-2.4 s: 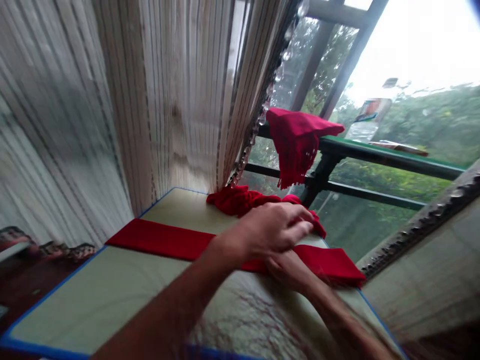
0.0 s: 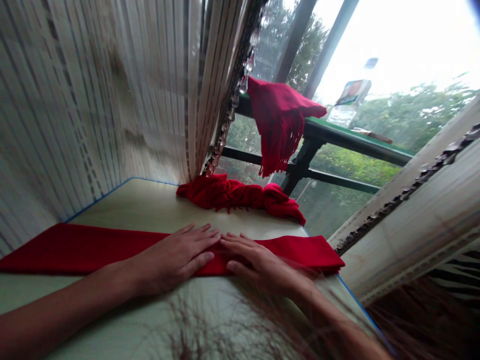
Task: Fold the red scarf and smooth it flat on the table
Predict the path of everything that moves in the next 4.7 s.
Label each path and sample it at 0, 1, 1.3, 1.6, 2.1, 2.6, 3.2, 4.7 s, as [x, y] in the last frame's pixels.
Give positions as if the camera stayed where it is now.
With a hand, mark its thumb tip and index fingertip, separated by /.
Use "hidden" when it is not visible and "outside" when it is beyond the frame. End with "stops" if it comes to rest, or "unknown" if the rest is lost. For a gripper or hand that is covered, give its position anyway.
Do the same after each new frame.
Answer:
left hand: [213, 259]/[224, 238] [212, 264]/[222, 238] [212, 260]/[221, 236] [212, 264]/[221, 238] [212, 266]/[216, 232] [212, 263]/[215, 229] unknown
right hand: [226, 268]/[215, 243] [226, 263]/[224, 234] [226, 263]/[224, 234] [227, 262]/[225, 235] [223, 267]/[223, 231] [227, 261]/[225, 229] [226, 265]/[225, 233] [226, 267]/[224, 234]

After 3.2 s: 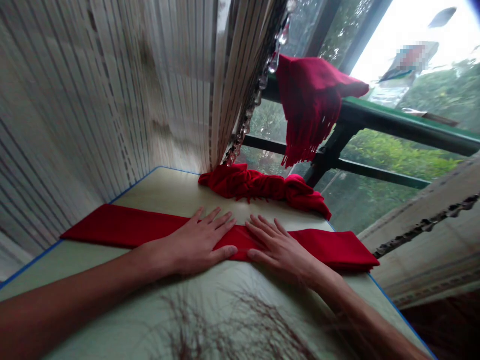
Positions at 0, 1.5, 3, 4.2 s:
right hand: [248, 251]/[245, 221] [248, 253]/[244, 222] [257, 225]/[258, 230] [245, 249]/[244, 217]

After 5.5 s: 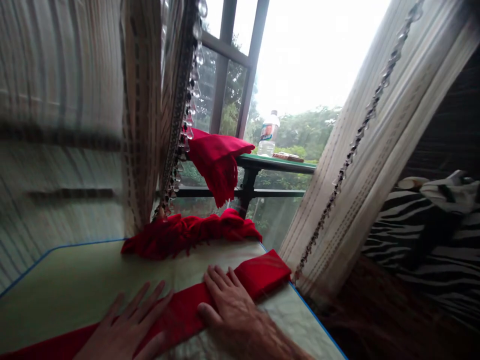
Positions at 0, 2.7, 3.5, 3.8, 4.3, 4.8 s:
folded red scarf: [180, 312] [188, 311] [189, 310] [191, 310] [167, 323] [169, 322]
left hand: [165, 336]/[173, 298] [165, 327]/[175, 291] [172, 312]/[174, 286] [177, 311]/[172, 300] [189, 310]/[176, 305] [189, 309]/[177, 303]
right hand: [204, 311]/[206, 268] [237, 333]/[241, 263] [238, 322]/[240, 262] [238, 320]/[240, 261] [238, 316]/[242, 262] [240, 316]/[241, 262]

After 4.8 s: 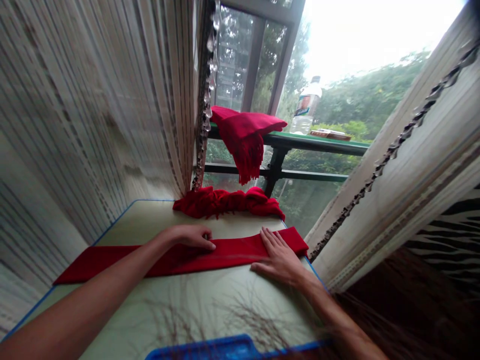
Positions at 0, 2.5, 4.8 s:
left hand: [216, 251]/[208, 247] [228, 233]/[238, 228] [237, 247]/[238, 237]

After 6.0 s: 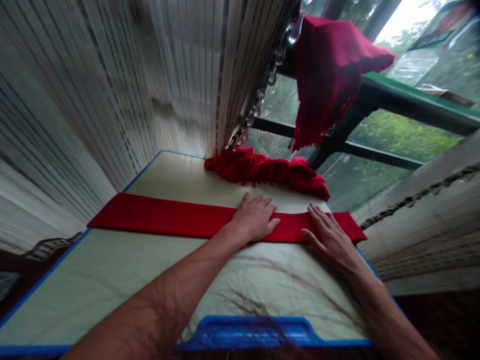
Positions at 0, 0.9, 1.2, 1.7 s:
folded red scarf: [225, 222] [228, 220] [231, 221] [236, 221]

